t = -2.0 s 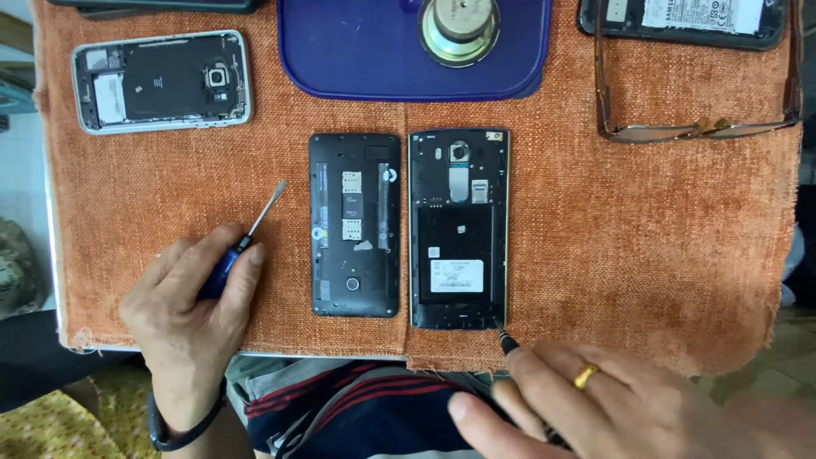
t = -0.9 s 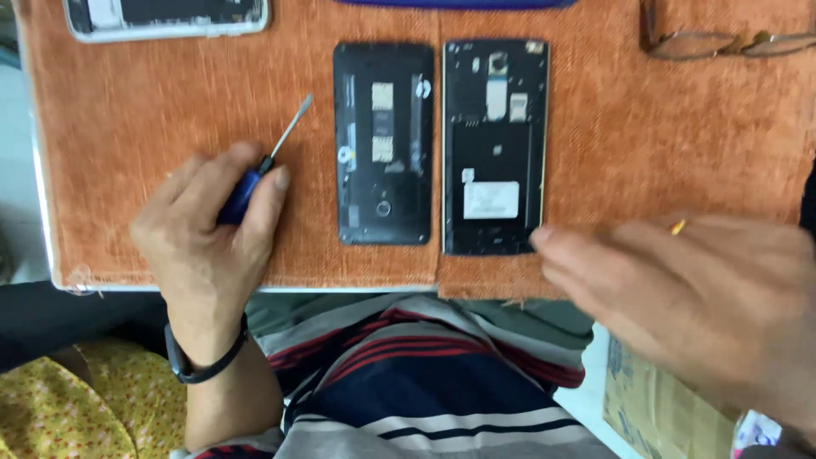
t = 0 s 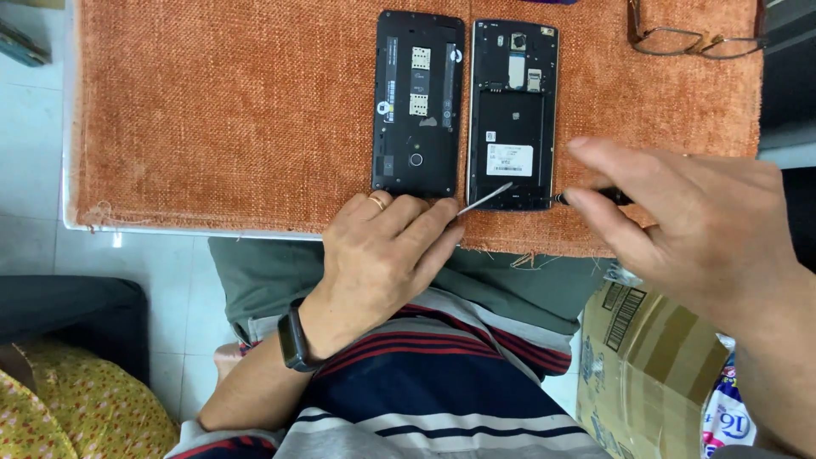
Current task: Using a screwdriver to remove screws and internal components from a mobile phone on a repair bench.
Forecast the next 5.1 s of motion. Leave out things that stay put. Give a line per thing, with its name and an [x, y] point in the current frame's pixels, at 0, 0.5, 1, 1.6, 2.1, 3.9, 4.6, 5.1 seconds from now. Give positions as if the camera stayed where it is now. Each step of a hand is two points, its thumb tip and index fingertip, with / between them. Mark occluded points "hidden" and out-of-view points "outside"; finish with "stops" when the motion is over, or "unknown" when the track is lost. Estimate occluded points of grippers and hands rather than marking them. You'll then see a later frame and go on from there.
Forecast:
black precision screwdriver: [609, 196] [603, 209] [567, 202] [601, 209] [586, 217] [599, 217] [614, 207] [612, 206]
left hand: [464, 220]/[454, 203] [457, 209]/[450, 202] [458, 207]/[448, 200] [457, 199]/[448, 196] [461, 205]/[453, 195] [450, 212]/[452, 198] [465, 217]/[450, 206] [467, 228]/[449, 217]
right hand: [575, 181]/[583, 150] [594, 215]/[605, 247] [609, 226]/[561, 189] [600, 233]/[584, 181] [626, 278]/[587, 227] [645, 249]/[606, 206] [612, 236]/[610, 169] [611, 238]/[602, 166]

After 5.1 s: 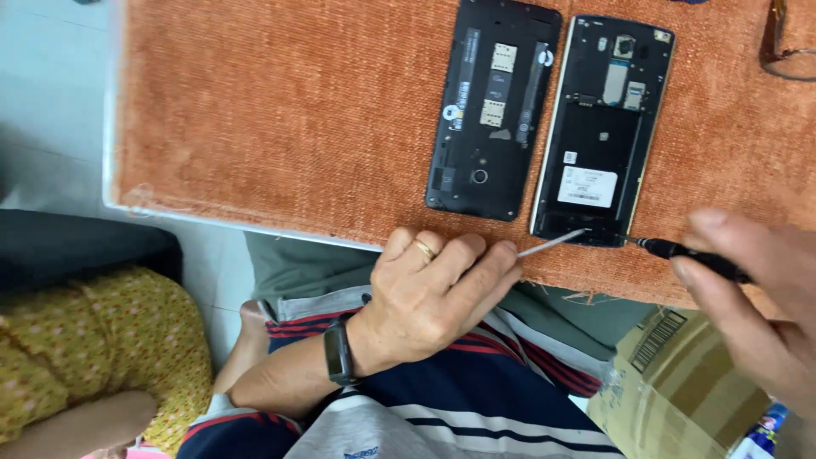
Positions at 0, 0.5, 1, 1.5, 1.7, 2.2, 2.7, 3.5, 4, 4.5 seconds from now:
blue-handled flathead screwdriver: [507, 259] [385, 214] [393, 166] [380, 168] [378, 165] [349, 163] [344, 169] [337, 187] [352, 197] [349, 197]
black precision screwdriver: [700, 259] [724, 238] [627, 225] [557, 201] [552, 198] [523, 191] [472, 204] [448, 161] [466, 157] [469, 180]
left hand: [525, 263]/[507, 250] [406, 217]/[387, 195] [413, 164]/[393, 145] [406, 166]/[382, 144] [405, 166]/[381, 143] [377, 162]/[355, 137] [379, 166]/[352, 141] [357, 173]/[343, 154] [366, 183]/[357, 169] [368, 182]/[357, 166]
right hand: [689, 294]/[698, 210] [730, 248]/[733, 240] [600, 242]/[648, 148] [527, 205]/[563, 120] [524, 206]/[557, 121] [487, 191]/[497, 152] [469, 182]/[417, 158] [462, 180]/[459, 200] [449, 154]/[414, 131] [461, 186]/[389, 147]

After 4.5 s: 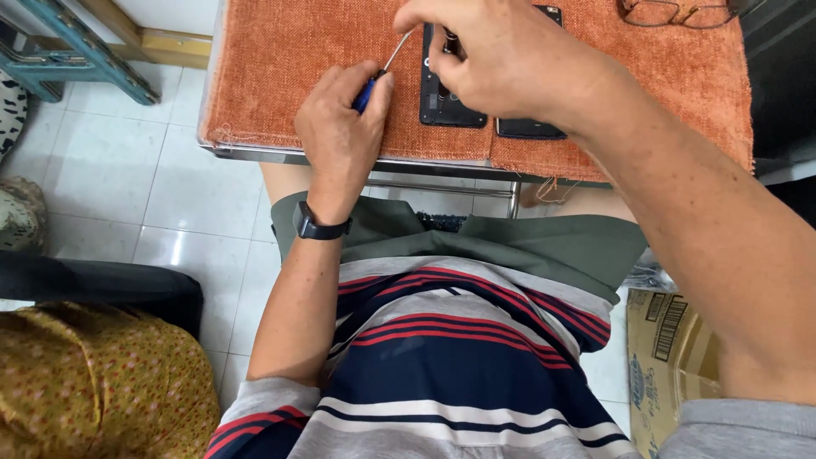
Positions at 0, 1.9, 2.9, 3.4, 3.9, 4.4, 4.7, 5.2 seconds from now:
blue-handled flathead screwdriver: [377, 77] [375, 79] [351, 64] stops
left hand: [388, 74]/[381, 65] [392, 76]/[379, 66] [344, 189]/[340, 189] [366, 219]/[350, 214] [370, 241]/[349, 247] [365, 238]/[359, 229] [348, 230]/[348, 235] [386, 76]/[375, 47]

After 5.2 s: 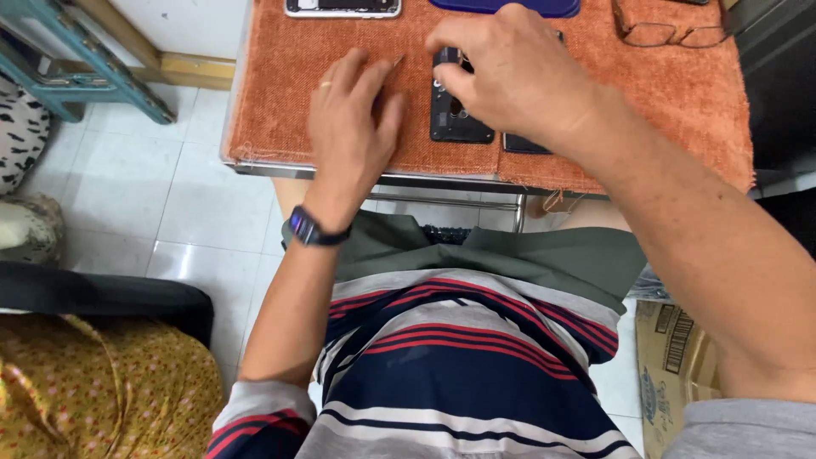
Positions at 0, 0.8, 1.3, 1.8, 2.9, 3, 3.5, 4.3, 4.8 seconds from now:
left hand: [400, 94]/[390, 67] [404, 91]/[389, 60] [404, 88]/[395, 85] stops
right hand: [450, 67]/[425, 48] [461, 81]/[426, 45] [460, 76]/[415, 54] [445, 67]/[429, 34] [443, 73]/[423, 24] [462, 77]/[408, 33] [442, 79]/[410, 33] [446, 75]/[403, 35] [455, 72]/[410, 38]

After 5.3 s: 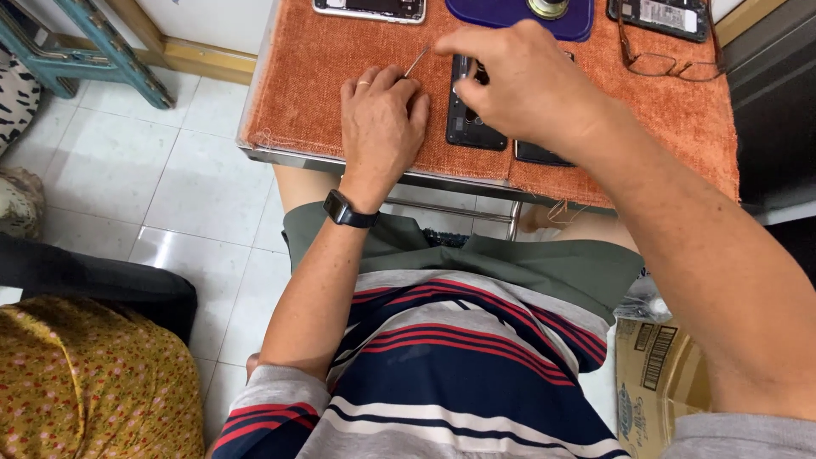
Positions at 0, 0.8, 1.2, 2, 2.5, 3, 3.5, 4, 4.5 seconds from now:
right hand: [467, 80]/[438, 48] [475, 78]/[439, 43] [477, 80]/[432, 44] [478, 81]/[441, 43] [479, 82]/[446, 40] [473, 81]/[456, 44] [486, 85]/[446, 38] [484, 82]/[454, 36] [483, 87]/[450, 44]

